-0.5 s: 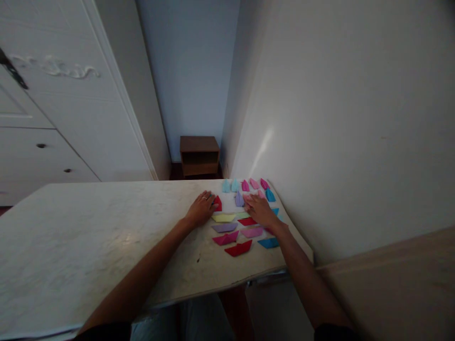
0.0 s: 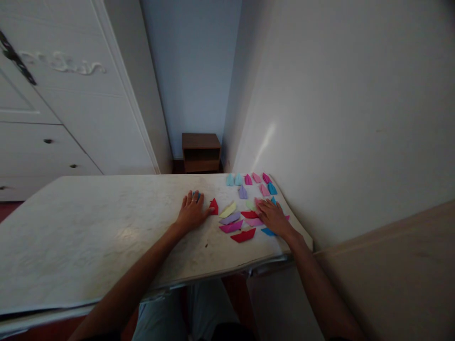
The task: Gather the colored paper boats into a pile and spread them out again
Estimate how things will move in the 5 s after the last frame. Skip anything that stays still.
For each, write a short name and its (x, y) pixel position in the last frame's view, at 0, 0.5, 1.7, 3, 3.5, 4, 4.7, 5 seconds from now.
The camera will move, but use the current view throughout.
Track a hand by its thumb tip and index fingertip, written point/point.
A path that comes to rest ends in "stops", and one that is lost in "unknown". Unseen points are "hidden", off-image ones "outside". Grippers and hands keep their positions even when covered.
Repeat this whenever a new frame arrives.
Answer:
blue paper boat: (197, 195) hidden (100, 234) (49, 256) stops
small red paper boat: (214, 207) (216, 221) hidden hidden hidden hidden hidden hidden
yellow paper boat: (228, 209) (228, 212) hidden (128, 211) (131, 213) (116, 214) (107, 213) (107, 213)
long red paper boat: (243, 236) (244, 236) (151, 251) (142, 256) stops
red paper boat: (250, 214) (251, 217) (171, 223) (140, 213) (140, 213) (148, 208) (165, 200) (165, 200)
long blue paper boat: (268, 231) (268, 230) hidden (184, 224) stops
small pink paper boat: (259, 202) (260, 208) hidden (160, 195) (153, 190) (146, 203) (130, 215) (111, 225)
pale green paper boat: (251, 204) (252, 206) hidden hidden hidden hidden hidden (133, 205)
long magenta paper boat: (231, 226) (234, 228) (163, 229) (143, 231) (137, 233) stops
long pink paper boat: (255, 223) (256, 222) hidden (168, 225) stops
long lavender paper boat: (230, 218) (232, 219) (157, 223) (114, 220) (107, 238) stops
light blue paper boat: hidden hidden (207, 208) hidden hidden hidden (191, 204) (191, 204)
left hand: (212, 209)/(202, 195) (223, 234)/(216, 207) (148, 228)/(148, 211) (137, 232)/(131, 218) (134, 233)/(137, 230) (127, 231)/(120, 228) (116, 232)/(107, 221) (100, 237)/(100, 220)
right hand: (258, 211)/(255, 202) (267, 222)/(271, 209) (174, 224)/(176, 207) (153, 206)/(159, 198) (147, 197)/(153, 193) (144, 203)/(142, 195) (131, 211)/(127, 209) (145, 211)/(142, 207)

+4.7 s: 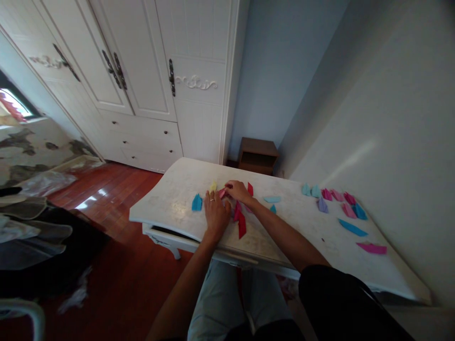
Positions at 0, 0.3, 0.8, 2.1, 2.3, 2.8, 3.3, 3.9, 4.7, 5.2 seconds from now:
small pink paper boat: (223, 193) (220, 196) (209, 198) stops
small aqua paper boat: (306, 189) (306, 189) (306, 189) (293, 191) (291, 191) (271, 194) (220, 202) (217, 203) (221, 208) (220, 210)
small aqua paper boat: (316, 191) (316, 191) (316, 191) hidden hidden hidden hidden hidden (223, 201) (221, 201)
small magenta paper boat: (327, 194) (327, 194) (327, 194) hidden hidden hidden (262, 200) stops
left hand: (225, 201)/(218, 192) (220, 201)/(220, 190) (229, 201)/(224, 196) (242, 215)/(239, 211) (240, 214)/(238, 210) (218, 207)/(219, 205) (215, 207)/(217, 205) (216, 208)/(216, 199) (217, 213)/(218, 203) (231, 220)/(235, 216)
right hand: (227, 190)/(224, 187) (241, 193)/(237, 189) (248, 243)/(240, 230) unknown

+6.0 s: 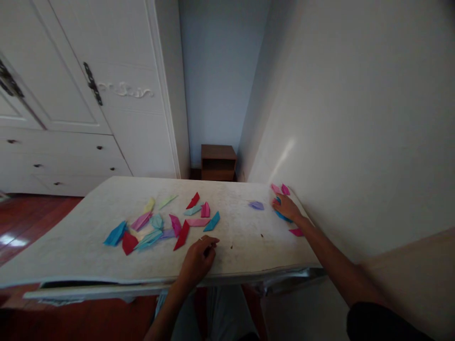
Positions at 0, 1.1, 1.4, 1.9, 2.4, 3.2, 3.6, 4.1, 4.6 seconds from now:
small blue paper boat: (278, 200) (180, 203) (180, 203) (186, 203) (186, 203) (192, 200) (204, 200) stops
small magenta paper boat: (286, 190) (286, 190) (286, 190) (286, 190) (286, 190) (286, 190) (286, 190) (286, 190) (269, 197)
small pink paper boat: (276, 189) (276, 189) (276, 189) (276, 189) (276, 189) (276, 189) (276, 189) (276, 189) (262, 198)
left hand: (211, 250)/(219, 242) (205, 254)/(214, 244) (204, 255)/(214, 246) (204, 255)/(213, 245) (203, 256)/(213, 247) (204, 255)/(213, 246) (204, 252)/(213, 245) (204, 250)/(212, 244) (204, 242)/(207, 237)
right hand: (274, 203)/(274, 195) (176, 208)/(174, 199) (182, 208)/(175, 199) (193, 202)/(191, 193) (195, 199)/(192, 188) (193, 196)/(194, 189) (209, 197)/(210, 194) (261, 197)/(260, 192) unknown

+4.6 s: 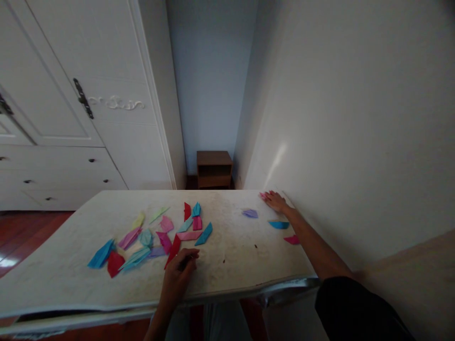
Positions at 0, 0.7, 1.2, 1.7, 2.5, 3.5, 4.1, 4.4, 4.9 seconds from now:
small lavender paper boat: (250, 213) (225, 235) (201, 245) (183, 245) hidden (185, 253) stops
small magenta paper boat: (261, 205) (232, 219) hidden hidden (147, 226) (145, 215) (141, 221) (170, 214) (178, 232)
small pink paper boat: (253, 207) (229, 225) (208, 235) (201, 231) hidden hidden (151, 220) (157, 219) (152, 225)
left hand: (193, 259)/(197, 253) (193, 263)/(199, 255) (192, 268)/(200, 258) (197, 272)/(198, 248) (183, 272)/(185, 256) (187, 272)/(193, 268) (137, 229)/(128, 218) (141, 224)/(142, 218) (145, 232)/(147, 226)

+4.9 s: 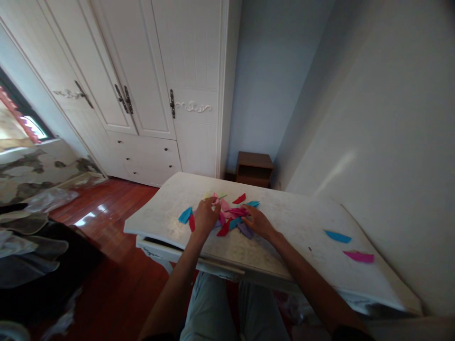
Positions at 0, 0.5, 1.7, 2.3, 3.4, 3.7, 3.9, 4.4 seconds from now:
long blue paper boat: (338, 237) (338, 237) (338, 237) (338, 237) (321, 231) (281, 223) (271, 223) (267, 220)
long magenta paper boat: (359, 257) (359, 257) (359, 257) (359, 257) hidden hidden hidden (276, 228)
left hand: (218, 204)/(218, 201) (235, 230)/(238, 224) (232, 222)/(228, 211) (224, 220)/(224, 213) (281, 252)/(286, 246) (275, 246)/(278, 240) (268, 245)/(271, 238) (244, 241)/(247, 235)
right hand: (243, 218)/(239, 206) (256, 231)/(252, 225) (239, 226)/(236, 214) (238, 218)/(235, 206) (326, 243)/(325, 234) (283, 233)/(284, 220) (264, 228)/(263, 215) (271, 228)/(270, 219)

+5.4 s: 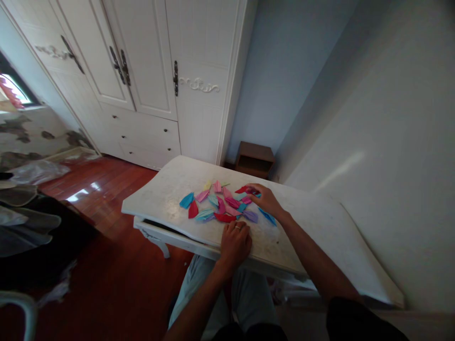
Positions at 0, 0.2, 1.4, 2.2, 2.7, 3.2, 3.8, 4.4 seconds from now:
long red paper boat: (225, 217) (225, 217) (225, 217) (221, 203) (220, 203) (215, 195) hidden hidden
long blue paper boat: (268, 217) (268, 217) (247, 235) (226, 218) stops
long magenta paper boat: (252, 190) (235, 183) (235, 192) hidden hidden hidden hidden hidden
small pink paper boat: (217, 187) (217, 187) (217, 187) (217, 187) (217, 187) (217, 183) (217, 178) (212, 176)
small aqua paper boat: (205, 216) (205, 216) (205, 216) (199, 206) (196, 205) hidden hidden hidden
small aqua paper boat: (213, 200) (213, 200) (213, 200) (213, 200) hidden hidden (216, 185) (212, 183)
left hand: (247, 235)/(250, 231) (246, 236)/(250, 232) (220, 229)/(223, 222) (217, 218)/(217, 205) (219, 212)/(223, 203) (217, 201)/(210, 190) (215, 203)/(210, 197) (213, 205)/(211, 193)
right hand: (248, 195)/(246, 186) (234, 186)/(231, 178) (249, 236)/(243, 226) (227, 201)/(224, 196) (238, 210)/(236, 201) (221, 207)/(224, 196) (220, 203)/(221, 191) (218, 209)/(220, 194)

